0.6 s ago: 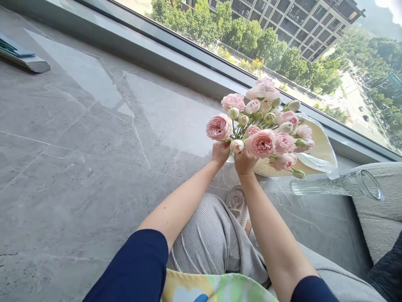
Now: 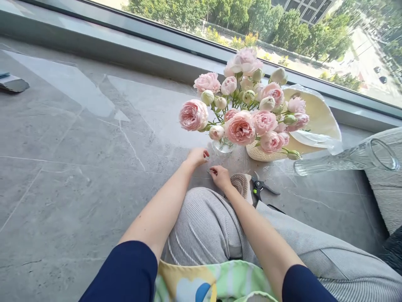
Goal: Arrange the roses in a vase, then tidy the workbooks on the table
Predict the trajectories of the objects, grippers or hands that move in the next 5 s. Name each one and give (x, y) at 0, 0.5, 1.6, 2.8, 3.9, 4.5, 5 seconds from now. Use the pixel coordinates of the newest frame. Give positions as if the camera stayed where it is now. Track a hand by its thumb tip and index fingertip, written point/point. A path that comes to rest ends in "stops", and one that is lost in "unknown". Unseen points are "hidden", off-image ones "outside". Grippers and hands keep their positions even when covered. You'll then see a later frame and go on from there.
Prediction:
left hand: (207, 161)/(209, 157) (203, 166)/(204, 166) (231, 154)/(228, 156) (354, 141)/(345, 142) (311, 167)/(311, 164) (247, 161)/(246, 159) (244, 159)/(243, 160)
right hand: (211, 173)/(209, 171) (217, 166)/(213, 165) (258, 170)/(254, 169) (366, 133)/(354, 134) (349, 159)/(343, 152) (264, 182)/(262, 179) (265, 182)/(263, 183)

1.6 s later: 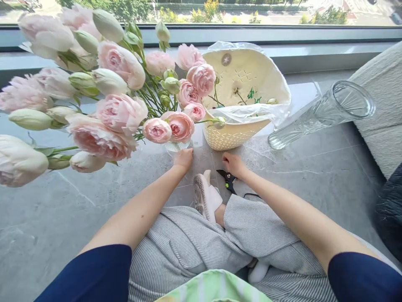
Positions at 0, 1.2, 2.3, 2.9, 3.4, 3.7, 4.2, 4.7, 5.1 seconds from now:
left hand: (192, 154)/(192, 155) (271, 108)/(268, 110) (248, 155)/(254, 148) (213, 154)/(213, 152) (210, 154)/(210, 155) (203, 153)/(204, 154) (267, 109)/(278, 100) (219, 162)/(221, 161) (211, 155)/(211, 154)
right hand: (225, 161)/(221, 162) (292, 86)/(281, 93) (299, 125)/(292, 118) (238, 171)/(235, 169) (238, 171)/(237, 173) (239, 172)/(238, 174) (329, 65)/(326, 70) (297, 120)/(284, 119) (250, 156)/(244, 155)

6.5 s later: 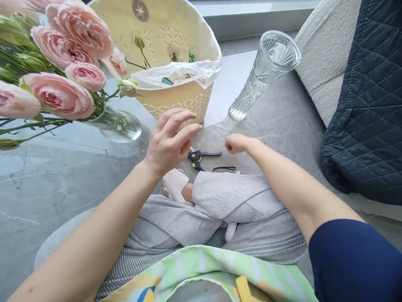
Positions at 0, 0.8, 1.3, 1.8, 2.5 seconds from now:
left hand: (185, 131)/(201, 125) (166, 142)/(175, 134) (180, 147)/(183, 146) (178, 152)/(184, 143) (171, 149)/(173, 140)
right hand: (234, 150)/(232, 152) (199, 107)/(193, 92) (188, 139)/(190, 138) (191, 138)/(185, 132) (201, 138)/(196, 139)

